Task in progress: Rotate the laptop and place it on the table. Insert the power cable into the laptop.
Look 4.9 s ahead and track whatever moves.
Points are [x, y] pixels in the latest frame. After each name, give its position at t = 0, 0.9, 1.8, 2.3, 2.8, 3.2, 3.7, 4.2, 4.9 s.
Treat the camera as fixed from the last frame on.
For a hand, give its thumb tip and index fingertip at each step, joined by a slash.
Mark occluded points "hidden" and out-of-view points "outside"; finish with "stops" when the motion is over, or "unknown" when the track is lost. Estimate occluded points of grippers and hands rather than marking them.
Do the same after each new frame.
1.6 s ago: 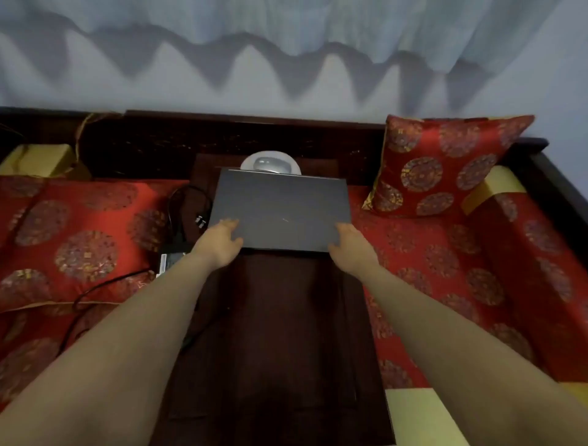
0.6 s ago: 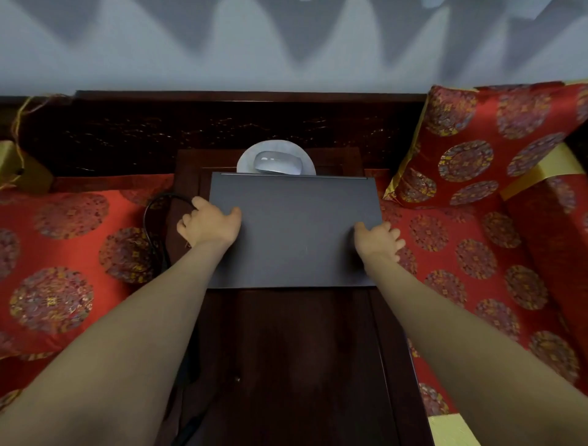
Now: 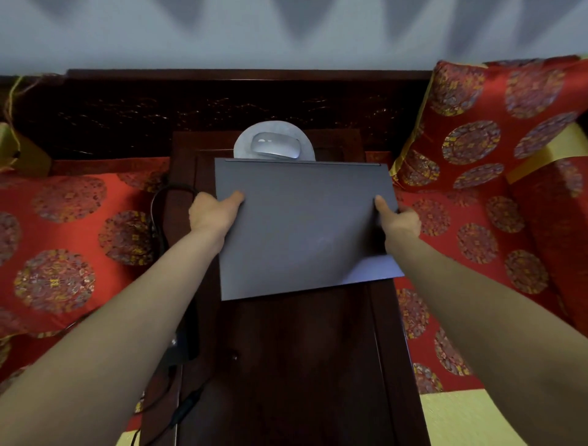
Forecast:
dark gray laptop: [308, 226] [326, 308] [342, 351] [345, 354] [337, 353] stops
black laptop charging cable with barrel connector: [213, 377] [213, 377] [213, 377] [213, 377] [213, 377] [227, 357] [228, 365] [230, 402] [245, 403]
left hand: [243, 191]/[223, 199] [306, 397]/[294, 392] outside outside outside [224, 366]/[225, 345] [224, 370]/[236, 360] [230, 401]/[233, 384] [246, 400]/[247, 383]
right hand: [376, 190]/[387, 211] [306, 223]/[316, 209] [308, 265]/[314, 240] [319, 291]/[330, 261] [296, 335]/[308, 301] [295, 337]/[306, 305] [298, 342]/[303, 313] [297, 342]/[302, 312] [308, 380]/[312, 343]

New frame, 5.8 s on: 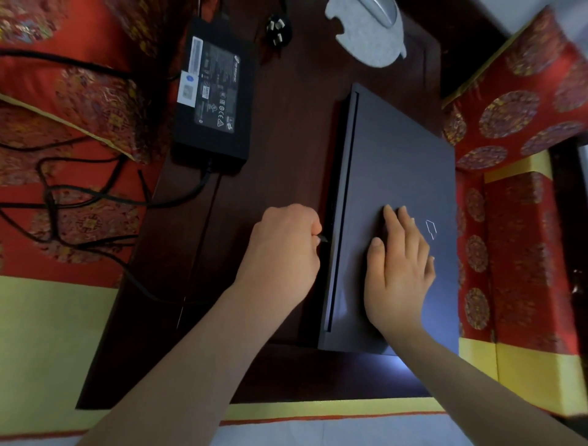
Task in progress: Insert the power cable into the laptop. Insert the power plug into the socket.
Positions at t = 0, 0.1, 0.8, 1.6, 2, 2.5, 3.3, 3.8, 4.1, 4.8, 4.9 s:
black laptop charging cable with barrel connector: [321, 238] [321, 238] [318, 240] [304, 264] [297, 276] [297, 276] [297, 276] hidden hidden hidden hidden
black power cord with three-pin plug: [277, 30] [277, 30] [277, 30] [277, 30] [277, 30] [289, 42] outside hidden hidden hidden hidden
left hand: [315, 231]/[320, 233] [317, 232]/[322, 228] [321, 234]/[322, 228] outside outside outside outside unknown
right hand: [382, 241]/[390, 207] [382, 241]/[390, 207] [381, 240]/[388, 208] [176, 32]/[268, 29] [160, 67]/[220, 41] [185, 44]/[228, 36] outside unknown

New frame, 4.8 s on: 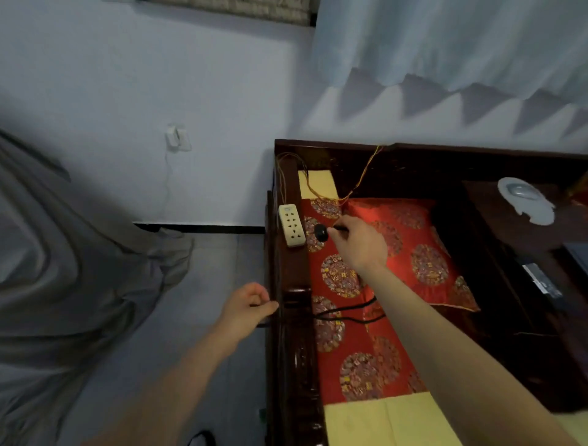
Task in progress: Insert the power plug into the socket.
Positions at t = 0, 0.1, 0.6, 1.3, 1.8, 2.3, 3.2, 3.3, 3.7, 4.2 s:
black power cord with three-pin plug: [322, 233] [308, 233] [306, 219] [294, 216] [291, 213] [288, 209] [282, 203] [283, 204] [282, 202] [280, 193]
left hand: [275, 306]/[268, 305] [268, 299]/[267, 302] [258, 272]/[247, 279] [273, 233]/[270, 230] [283, 233]/[302, 222] [282, 232]/[302, 223] [281, 232]/[301, 223] [281, 232]/[302, 223] [282, 232]/[302, 222] [286, 225]/[309, 208]
right hand: [329, 226]/[333, 227] [317, 229]/[321, 229] [316, 219]/[322, 224] [306, 222]/[309, 231] [304, 223]/[306, 233] [303, 223]/[305, 233] [299, 226]/[300, 228] [297, 227]/[301, 228] [293, 232]/[298, 231] [291, 211]/[303, 219]

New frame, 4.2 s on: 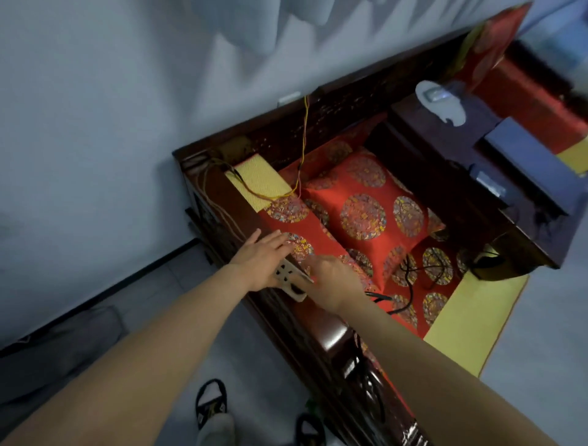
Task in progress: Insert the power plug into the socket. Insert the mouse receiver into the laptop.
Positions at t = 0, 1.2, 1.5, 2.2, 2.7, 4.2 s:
black power cord with three-pin plug: [299, 286] [560, 359] hidden hidden hidden hidden
silver wireless mouse: [437, 95] [437, 95] [437, 95] [437, 95] [437, 95] [495, 112]
left hand: [284, 280]/[293, 238] outside outside [558, 176]/[542, 167] [543, 160]/[539, 167] [500, 105]/[494, 110]
right hand: [293, 271]/[306, 267] outside outside [579, 149]/[569, 135] [512, 129]/[499, 118] [506, 129]/[495, 122]

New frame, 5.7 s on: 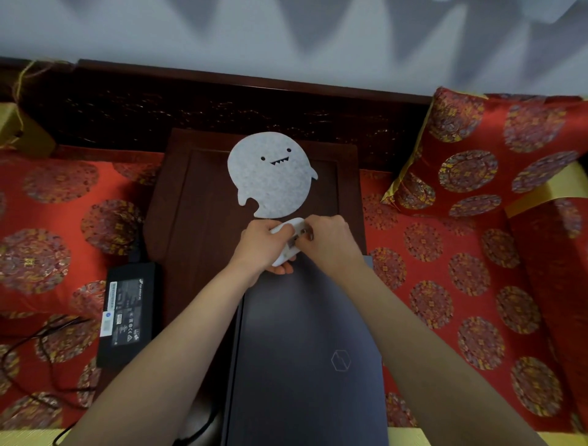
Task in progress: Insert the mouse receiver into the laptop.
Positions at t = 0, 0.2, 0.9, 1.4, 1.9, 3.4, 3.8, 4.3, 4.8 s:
silver wireless mouse: [288, 240] [288, 237] [292, 229] [275, 168] [272, 175] stops
small USB mouse receiver: hidden hidden [310, 219] [323, 221] [334, 223] [366, 211] [348, 225] [335, 239] [331, 247]
left hand: [291, 226]/[297, 238] [292, 223]/[297, 234] [296, 215]/[300, 223] [281, 174]/[274, 148] [251, 209]/[241, 207] [271, 283]/[249, 264] [268, 288]/[253, 266] [275, 286]/[254, 266] [274, 286]/[253, 264]
right hand: [304, 235]/[310, 239] [304, 231]/[302, 228] [312, 223]/[312, 219] [329, 218]/[333, 217] [336, 226]/[331, 223] [365, 219]/[359, 194] [351, 232]/[342, 221] [336, 242]/[327, 227] [333, 246]/[328, 238]

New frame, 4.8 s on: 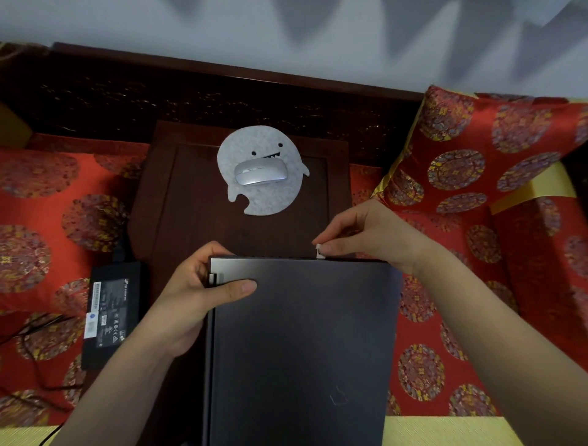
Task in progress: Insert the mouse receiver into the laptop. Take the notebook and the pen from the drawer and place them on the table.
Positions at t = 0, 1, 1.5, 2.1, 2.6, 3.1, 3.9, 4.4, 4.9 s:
dark gray laptop: [299, 357] [298, 356] [294, 352] [294, 363] [293, 372] [293, 372] hidden hidden hidden
small USB mouse receiver: [320, 251] [318, 248] [307, 243] [303, 249] [303, 249] [303, 249] hidden hidden hidden
left hand: [261, 293]/[241, 269] [267, 276]/[246, 256] [265, 256]/[255, 244] [268, 259]/[262, 248] [276, 306]/[269, 243] [274, 333]/[266, 264] unknown
right hand: [322, 250]/[317, 242] [333, 216]/[317, 248] [311, 253]/[305, 240] [310, 251]/[310, 243] [312, 291]/[327, 259] [315, 287]/[330, 255] unknown

